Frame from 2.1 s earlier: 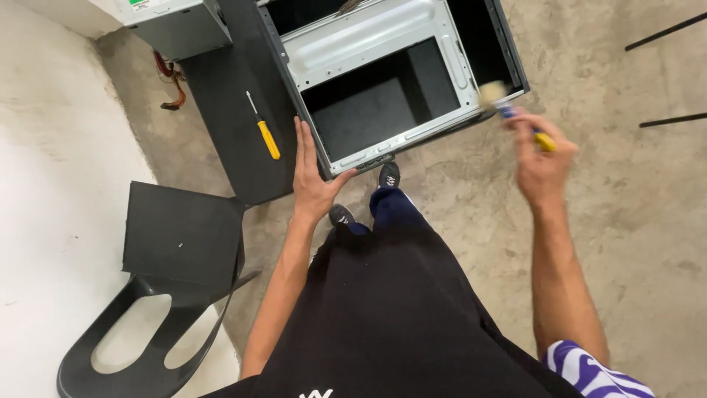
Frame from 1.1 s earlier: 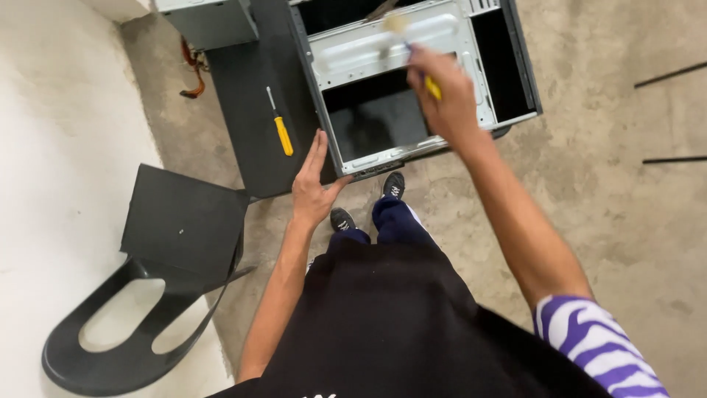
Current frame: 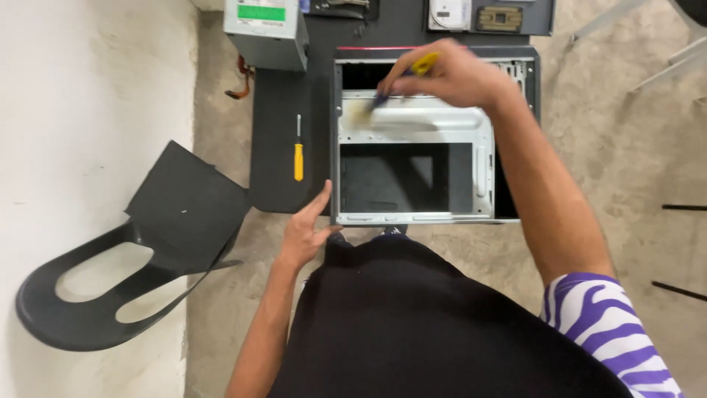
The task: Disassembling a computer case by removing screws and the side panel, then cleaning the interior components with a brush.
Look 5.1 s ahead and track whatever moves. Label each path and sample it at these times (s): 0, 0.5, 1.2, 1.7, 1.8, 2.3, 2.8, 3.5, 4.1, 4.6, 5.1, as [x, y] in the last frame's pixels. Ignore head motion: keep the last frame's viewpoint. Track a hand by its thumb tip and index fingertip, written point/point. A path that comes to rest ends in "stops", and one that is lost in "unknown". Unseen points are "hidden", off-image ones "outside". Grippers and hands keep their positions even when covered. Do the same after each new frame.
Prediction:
open computer case: [433, 135] [433, 135] [433, 135] [421, 136] [426, 133] [476, 147] [468, 173] [374, 144] [371, 122] [383, 123] [383, 123]
brush with blue and yellow handle: [393, 88] [535, 83] [557, 147] [522, 252] [524, 249] [631, 195] [553, 213] [478, 141] [466, 97] stops
yellow-handled screwdriver: [298, 150] [298, 150] [298, 150] [298, 150] [298, 150] [298, 150] [298, 150] hidden hidden hidden [278, 143]
left hand: [339, 230]/[331, 185] [342, 232]/[332, 182] [430, 182]/[421, 169] [489, 162]/[485, 162] [495, 163]/[489, 160] [510, 201]/[482, 174] [369, 229]/[359, 218] [314, 70]/[308, 109] [326, 42]/[328, 85] [270, 121]/[273, 117] [281, 164]/[273, 155]
right hand: [392, 93]/[391, 98] [519, 94]/[516, 94] [533, 144]/[538, 143] [510, 211]/[503, 213] [506, 213]/[500, 205] [604, 184]/[592, 193] [601, 120]/[571, 105] [473, 65]/[479, 98] [483, 102]/[486, 101] [469, 142]/[469, 120] [456, 163]/[456, 153]

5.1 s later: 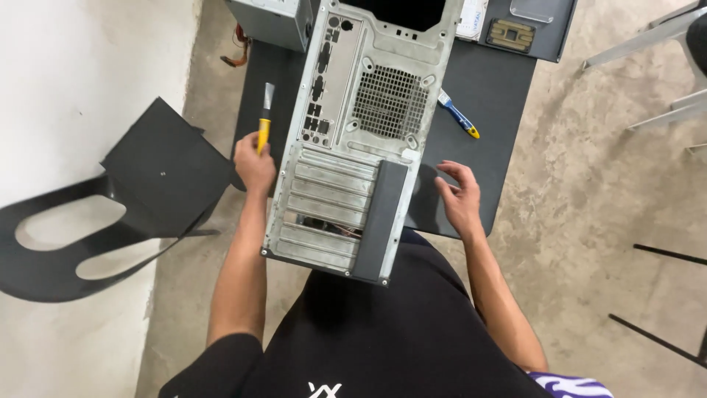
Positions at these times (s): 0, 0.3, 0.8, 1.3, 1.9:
open computer case: [356, 133] [356, 133] [356, 133] [343, 144] [352, 146]
yellow-handled screwdriver: [265, 124] [216, 55] [577, 30] [487, 55] [430, 70]
left hand: [265, 145]/[257, 135] [261, 82]/[141, 12] [514, 32]/outside [447, 56]/[405, 35] [463, 35]/[413, 47]
right hand: [437, 177]/[439, 167] [442, 155]/[442, 149] [606, 49]/[603, 40] [426, 71]/[447, 74] [425, 74]/[429, 69]

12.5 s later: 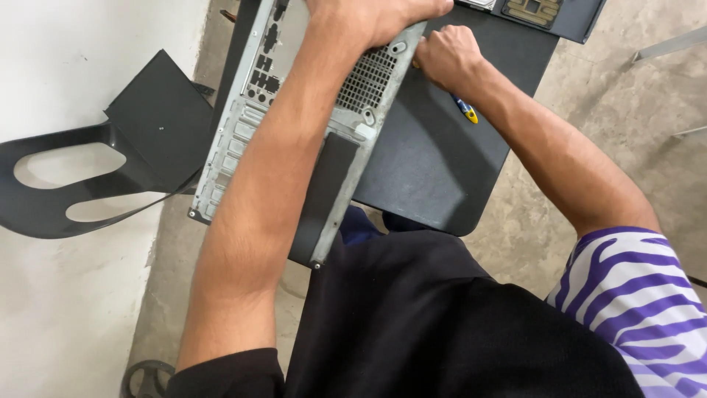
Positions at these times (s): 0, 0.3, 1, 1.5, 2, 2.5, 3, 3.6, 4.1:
yellow-handled screwdriver: [420, 57] [420, 50] [418, 53] [429, 55] [434, 53] [438, 57] [439, 68] [433, 57] [431, 56]
right hand: [418, 55]/[427, 57] [424, 50]/[424, 47] [424, 47]/[424, 48] [432, 46]/[434, 41] [433, 53]/[434, 44] [444, 52]/[464, 55] [451, 71]/[453, 60] [446, 60]/[438, 47] [446, 58]/[437, 49]

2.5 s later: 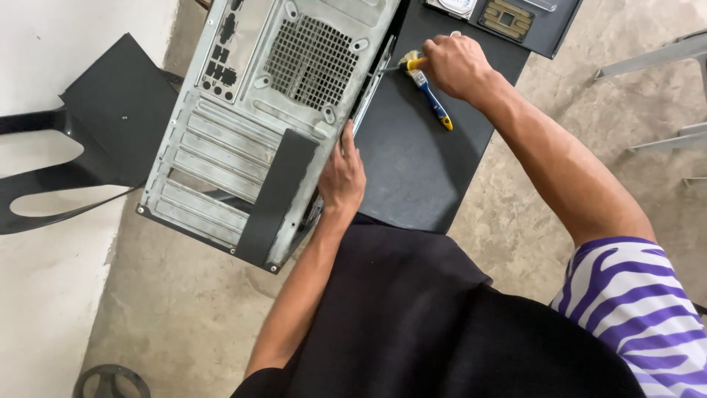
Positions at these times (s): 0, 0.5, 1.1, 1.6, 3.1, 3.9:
yellow-handled screwdriver: [414, 64] [415, 74] [408, 62] [405, 62] [400, 62] [409, 70]
right hand: [421, 59]/[440, 64] [427, 79]/[429, 67] [423, 68]/[415, 54] [422, 65]/[414, 55] [394, 68]/[423, 70] [410, 74]/[421, 67]

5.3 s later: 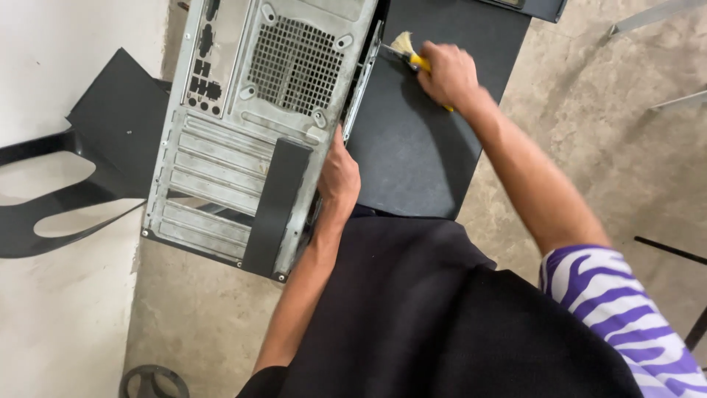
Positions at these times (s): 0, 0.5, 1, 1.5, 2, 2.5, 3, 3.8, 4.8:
open computer case: [261, 122] [259, 122] [255, 124] [255, 129] [253, 126] [251, 121] [256, 137] [274, 162] [271, 169]
yellow-handled screwdriver: [413, 59] [393, 95] [393, 95] [393, 95] [393, 95] [409, 118] [368, 167] [333, 182] [338, 176]
left hand: [339, 150]/[337, 127] [339, 151]/[339, 128] [339, 150]/[336, 126] [339, 148]/[336, 128] [338, 145]/[337, 127] [340, 151]/[339, 129] [331, 167]/[334, 145] [330, 161]/[331, 148] [323, 160]/[324, 181]
right hand: [422, 73]/[423, 63] [372, 61]/[373, 51] [376, 67]/[384, 44] [382, 50]/[380, 34] [386, 55]/[384, 37] [420, 128]/[419, 115] [373, 129]/[383, 123] [351, 121]/[366, 113] [354, 122]/[368, 110]

